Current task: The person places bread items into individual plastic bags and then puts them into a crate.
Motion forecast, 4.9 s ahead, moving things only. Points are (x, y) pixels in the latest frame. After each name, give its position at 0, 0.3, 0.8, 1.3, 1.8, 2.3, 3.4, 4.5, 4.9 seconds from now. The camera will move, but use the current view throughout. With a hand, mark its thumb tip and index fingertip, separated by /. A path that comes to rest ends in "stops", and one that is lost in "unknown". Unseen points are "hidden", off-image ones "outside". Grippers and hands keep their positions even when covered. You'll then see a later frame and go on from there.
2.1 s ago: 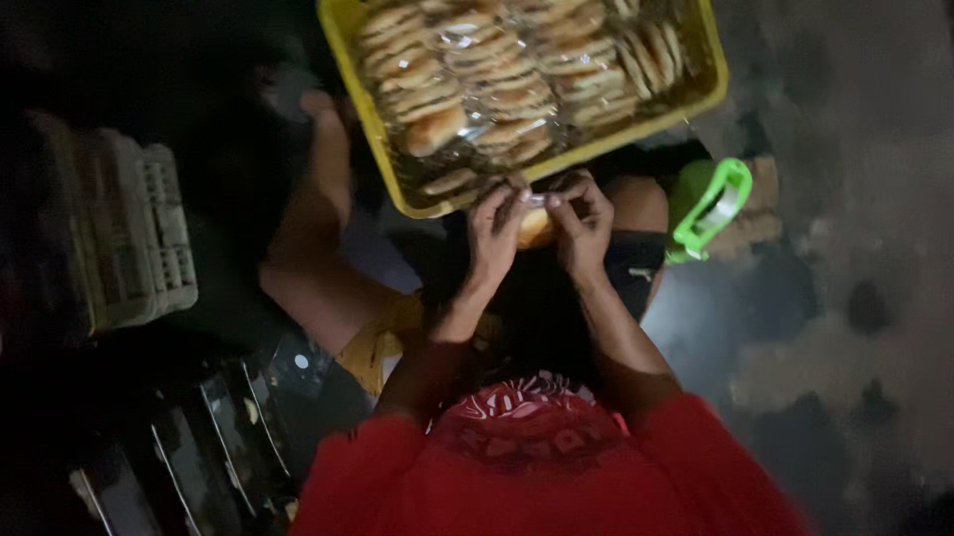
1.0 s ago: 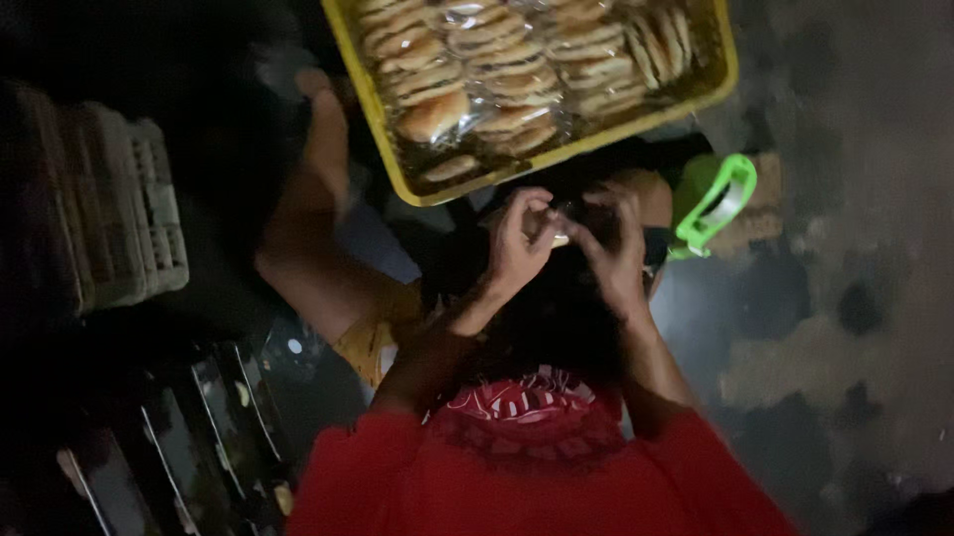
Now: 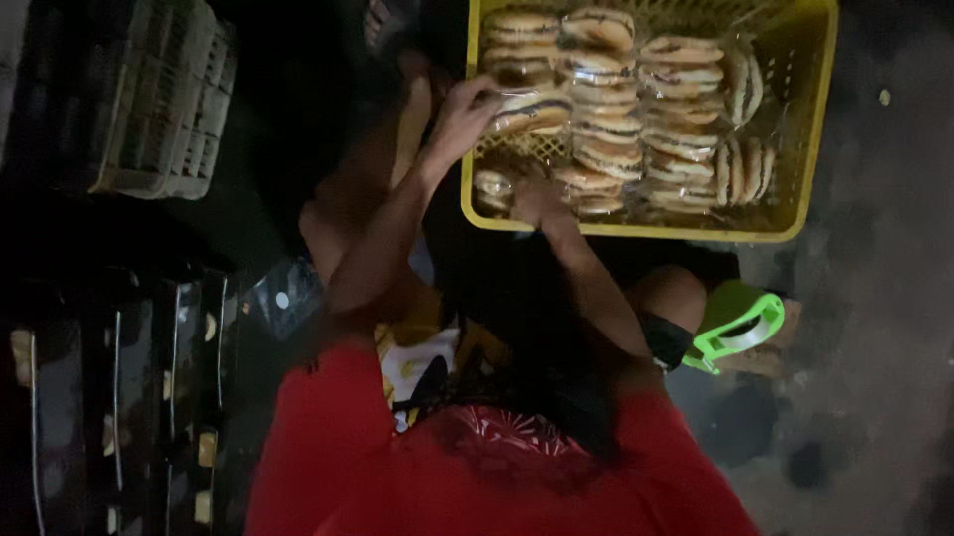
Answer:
bagged filled bun: (498, 185) (505, 183) (517, 180) stops
bagged filled bun: (525, 113) (532, 186) (556, 260) (571, 296) (603, 274) (629, 319) (601, 296) (536, 189) (516, 156)
bagged filled bun: (523, 82) (523, 82) (523, 82) (523, 82) (523, 82) (523, 82) (523, 82) (534, 170) (548, 260)
left hand: (500, 102)/(503, 102) (534, 220)/(531, 176) (564, 255)/(571, 226) (596, 241)/(603, 235) (627, 271)/(624, 241) (651, 314)/(657, 293) (617, 292)/(621, 266) (505, 200)/(505, 166) (539, 255)/(553, 219)
right hand: (510, 198)/(520, 189) (575, 184)/(554, 178) (602, 225)/(585, 236) (613, 272)/(610, 268) (636, 278)/(639, 270) (770, 370)/(765, 369) (626, 293)/(645, 280) (550, 158)/(543, 160) (593, 227)/(569, 226)

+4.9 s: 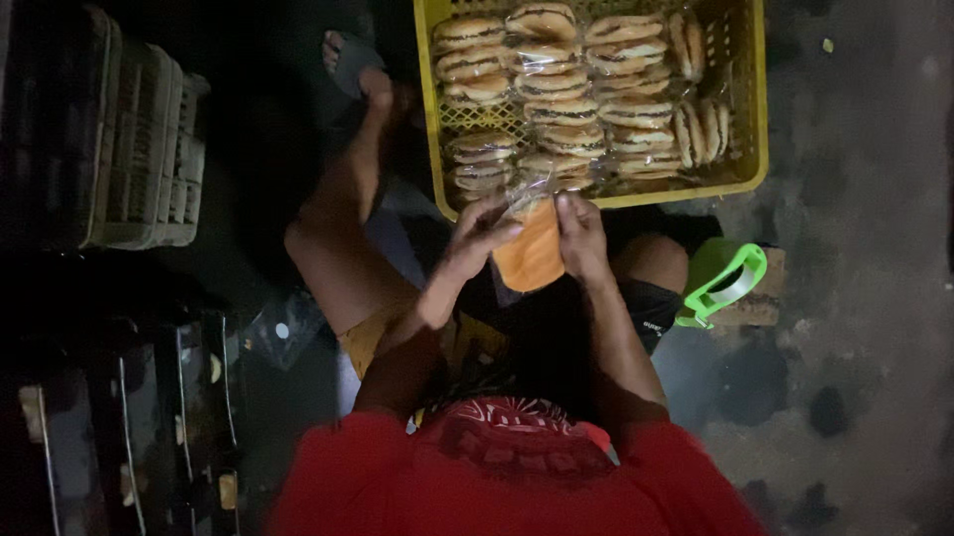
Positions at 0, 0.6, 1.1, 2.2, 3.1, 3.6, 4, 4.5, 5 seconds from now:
bagged filled bun: (529, 246) (554, 261) (571, 243) (598, 277) (536, 151) (468, 123) (480, 122) stops
bagged filled bun: (477, 89) (477, 89) (477, 89) (477, 89) (477, 89) (469, 70) (515, 201) (526, 238) (539, 256)
left hand: (513, 235)/(522, 198) (565, 215)/(569, 203) (588, 239)/(583, 215) (610, 269)/(615, 247) (475, 99)/(461, 78) (412, 53)/(416, 60) (515, 188)/(510, 159) (531, 222)/(531, 198) (529, 199)/(543, 201)
right hand: (561, 200)/(538, 204) (584, 234)/(584, 233) (597, 239)/(602, 236) (683, 324)/(685, 319) (526, 166)/(545, 128) (458, 115)/(459, 116) (548, 168)/(541, 178) (553, 212)/(542, 214) (574, 222)/(571, 218)

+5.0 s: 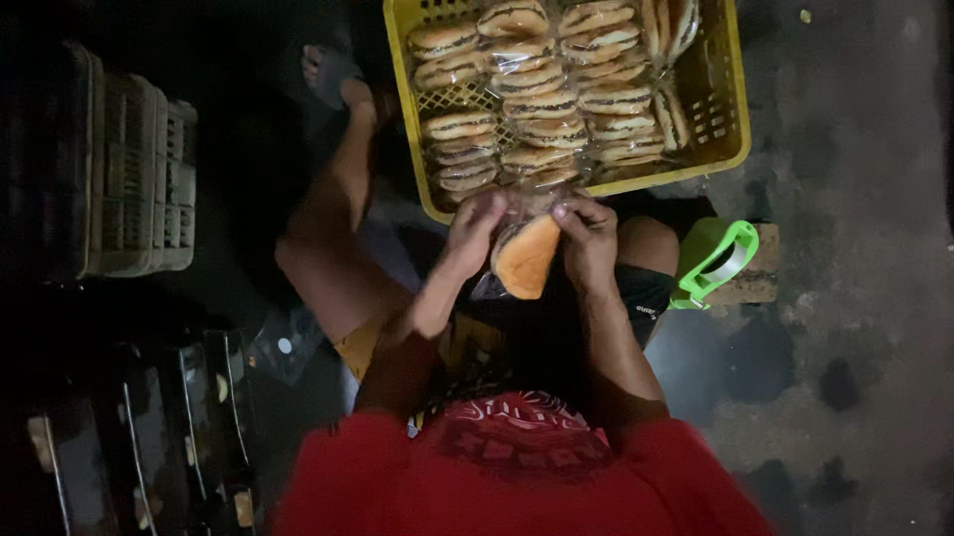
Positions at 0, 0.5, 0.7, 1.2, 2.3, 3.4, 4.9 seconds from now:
bagged filled bun: (525, 253) (535, 260) (540, 248) (576, 254) (549, 256) (450, 110) (452, 108)
bagged filled bun: (450, 70) (450, 70) (450, 70) (450, 70) (450, 70) (449, 64) (528, 254)
left hand: (504, 197)/(519, 198) (542, 215)/(538, 206) (545, 217)/(524, 202) (578, 240)/(574, 215) (553, 234)/(554, 211) (439, 55)/(439, 48) (516, 196)/(520, 187)
right hand: (550, 215)/(547, 212) (559, 211)/(564, 206) (555, 218)/(558, 212) (705, 263)/(719, 272) (559, 247)/(573, 228) (460, 104)/(451, 88) (544, 212)/(543, 206)

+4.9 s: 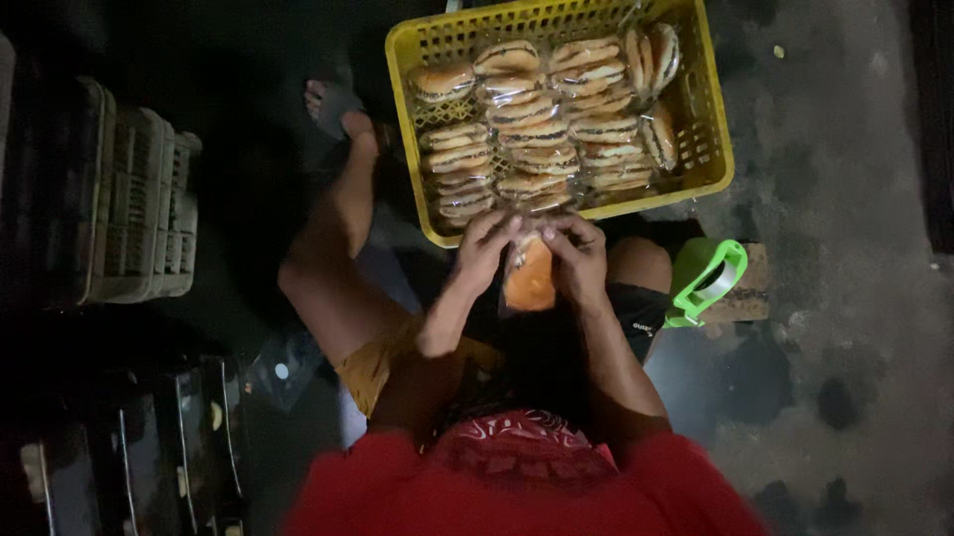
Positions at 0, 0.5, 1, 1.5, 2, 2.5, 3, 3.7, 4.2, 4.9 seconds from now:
bagged filled bun: (529, 272) (550, 264) (581, 258) (583, 260) (575, 271) (556, 261) (528, 171) (438, 113) (448, 98) (448, 98)
bagged filled bun: (443, 82) (443, 82) (443, 82) (443, 82) (443, 82) (443, 82) (431, 68) (396, 49) (483, 229) (519, 267)
left hand: (518, 217)/(521, 208) (556, 229)/(550, 210) (577, 236)/(577, 235) (586, 247)/(590, 233) (580, 258)/(582, 237) (563, 247)/(559, 220) (425, 84)/(421, 67) (339, 63)/(343, 62) (449, 179)/(470, 171) (520, 231)/(511, 201)
right hand: (546, 232)/(544, 226) (572, 230)/(573, 232) (610, 237)/(611, 246) (695, 301)/(686, 305) (631, 300)/(631, 292) (581, 234)/(589, 223) (541, 186)/(546, 160) (451, 73)/(439, 63) (511, 198)/(509, 207) (543, 247)/(542, 228)

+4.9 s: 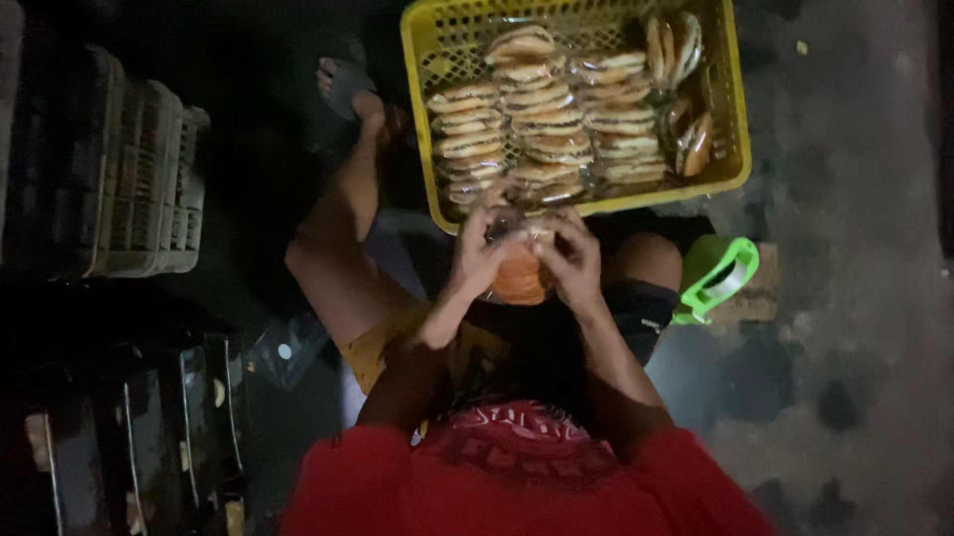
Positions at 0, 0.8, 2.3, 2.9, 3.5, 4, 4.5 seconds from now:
bagged filled bun: (519, 268) (545, 242) (569, 257) (445, 46) stops
bagged filled bun: (552, 192) (552, 192) (552, 192) (541, 181) (524, 200) (521, 254) (529, 263)
left hand: (521, 231)/(513, 201) (547, 222)/(540, 196) (571, 232)/(567, 215) (521, 188)/(514, 181) (526, 224)/(519, 186) (529, 238)/(530, 212) (536, 248)/(543, 234)
right hand: (543, 249)/(543, 229) (563, 227)/(564, 220) (591, 261)/(604, 239) (601, 234)/(605, 231) (545, 233)/(561, 208) (565, 234)/(557, 211) (566, 238)/(566, 239)

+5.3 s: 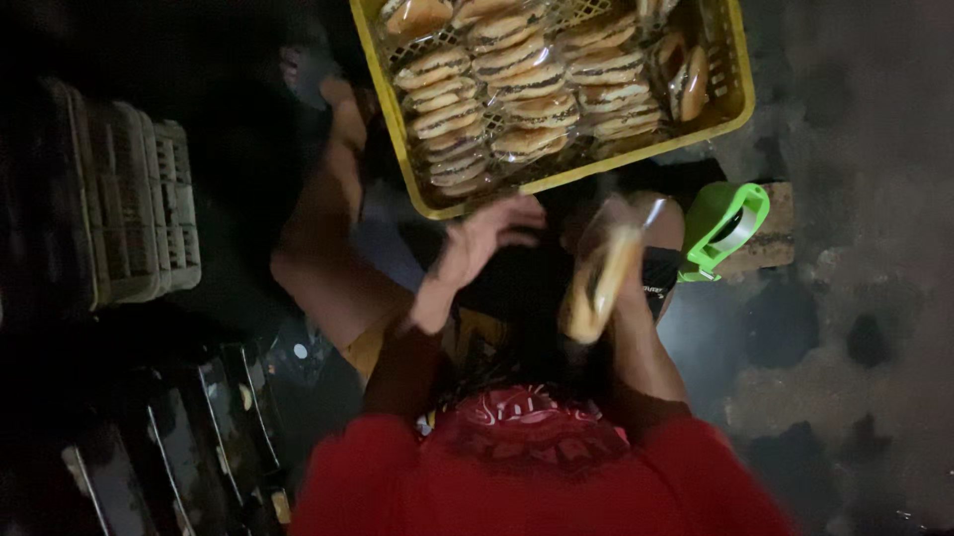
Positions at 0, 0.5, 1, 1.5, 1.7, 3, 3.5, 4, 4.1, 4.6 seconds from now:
bagged filled bun: (599, 283) (534, 265) (539, 284) (552, 251) (570, 246) (600, 258) (595, 257) (579, 232) (555, 220) (570, 214)
left hand: (479, 229)/(528, 197) (536, 266)/(542, 227) (521, 227)/(529, 220) (557, 220)/(550, 195) (574, 226)/(567, 212) (595, 238)/(597, 218) (584, 243)/(589, 226) (585, 229)/(587, 209) (581, 235)/(582, 220) (579, 217)/(571, 190)
right hand: (583, 210)/(580, 226) (565, 215)/(558, 235) (553, 242)/(550, 237) (570, 223)/(574, 222) (590, 228)/(593, 226) (707, 289)/(703, 295) (693, 306)/(703, 311) (602, 240)/(620, 219) (597, 229)/(609, 208) (596, 220)/(612, 208)

